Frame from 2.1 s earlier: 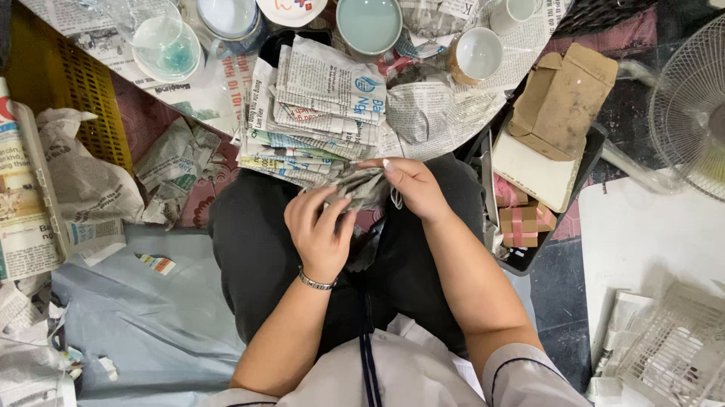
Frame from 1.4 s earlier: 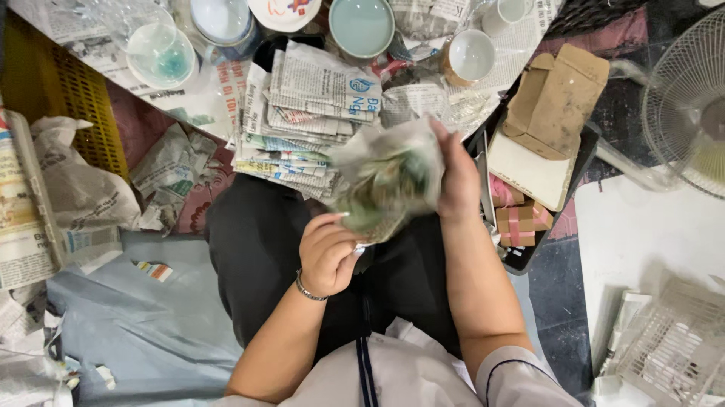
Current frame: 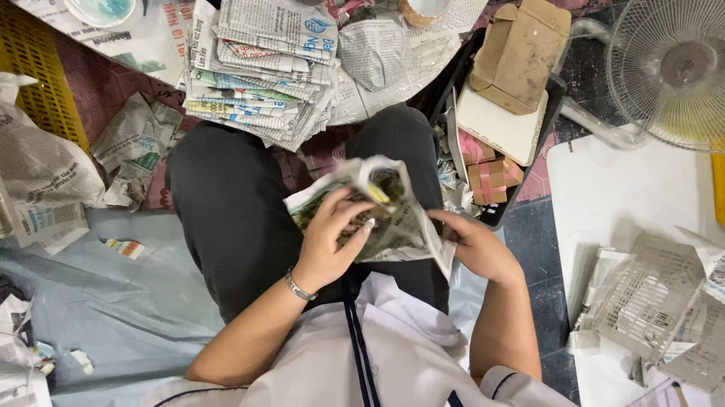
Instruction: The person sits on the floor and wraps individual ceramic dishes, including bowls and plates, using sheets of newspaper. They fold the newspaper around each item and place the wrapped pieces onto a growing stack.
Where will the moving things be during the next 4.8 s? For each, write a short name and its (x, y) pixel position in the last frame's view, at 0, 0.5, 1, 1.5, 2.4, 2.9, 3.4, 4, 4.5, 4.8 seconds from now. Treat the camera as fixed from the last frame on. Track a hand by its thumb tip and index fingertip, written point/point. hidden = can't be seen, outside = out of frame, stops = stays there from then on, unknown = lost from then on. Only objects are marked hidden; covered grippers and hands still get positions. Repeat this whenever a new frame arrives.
colorful printed newspaper sheet: (379, 217) (373, 196) (410, 202) (389, 200) (386, 208) (385, 209) (390, 206) (378, 191) (375, 199) (375, 200)
left hand: (370, 229)/(371, 207) (399, 208)/(361, 156) (388, 195)/(374, 160) (437, 251)/(442, 203) (385, 247)/(369, 192) (369, 245)/(357, 204) (361, 231)/(344, 191) (319, 192)/(309, 164) (265, 155)/(253, 132) (148, 5)/outside
right hand: (446, 247)/(428, 216) (445, 234)/(448, 195) (487, 199)/(473, 198) (495, 242)/(515, 243) (400, 206)/(412, 174) (397, 212)/(421, 175) (398, 212)/(432, 171) (398, 197)/(427, 158) (402, 206)/(429, 167) (400, 205)/(427, 166)

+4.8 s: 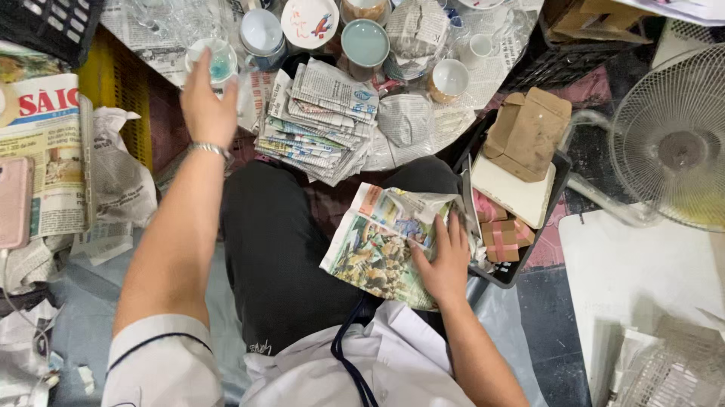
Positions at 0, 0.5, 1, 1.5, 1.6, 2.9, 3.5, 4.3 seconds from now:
colorful printed newspaper sheet: (391, 243) (390, 242) (388, 242) (409, 248) (420, 242) (407, 216) (420, 221) (415, 223)
clear glass cup: (208, 58) (213, 50) (205, 55) (223, 102) (279, 202) (413, 255) (418, 263) (434, 253)
left hand: (235, 77)/(206, 44) (229, 67)/(201, 57) (196, 69)/(180, 70) (204, 135)/(204, 141) (257, 213)/(259, 223) (390, 267)/(387, 264) (393, 273)/(391, 269) (407, 271)/(407, 271)
right hand: (413, 249)/(439, 217) (412, 247)/(437, 213) (408, 248)/(435, 210) (420, 249)/(436, 198) (435, 250)/(431, 190) (443, 242)/(460, 209) (436, 204)/(436, 148) (469, 261)/(495, 257)

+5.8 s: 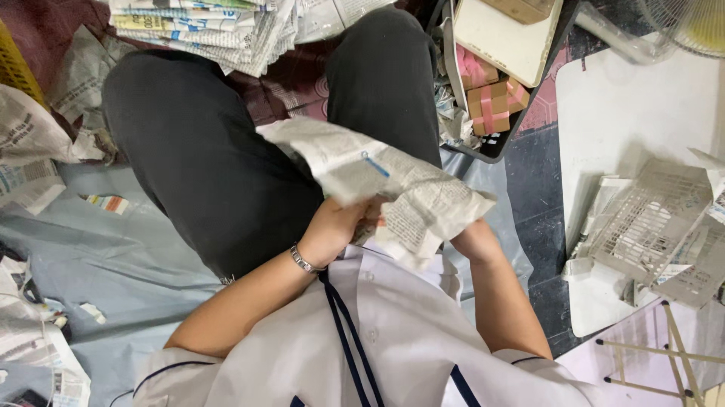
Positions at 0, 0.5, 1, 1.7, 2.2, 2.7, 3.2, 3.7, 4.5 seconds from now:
colorful printed newspaper sheet: (379, 181) (386, 184) (384, 164) (381, 154) (376, 120) (381, 126) (395, 151) (392, 160) (399, 162)
left hand: (367, 200)/(385, 200) (378, 207)/(378, 208) (369, 206)/(368, 225) (378, 233)/(364, 187) (386, 188)/(397, 155) (383, 202)/(395, 153) (386, 205)/(392, 145) (389, 199)/(380, 134) (384, 201)/(384, 142)
right hand: (447, 207)/(436, 190) (453, 226)/(442, 195) (411, 223)/(412, 222) (405, 191)/(393, 164) (408, 152)/(399, 133) (410, 155)/(410, 132) (388, 213)/(404, 159) (396, 208)/(394, 146) (396, 207)/(397, 165)

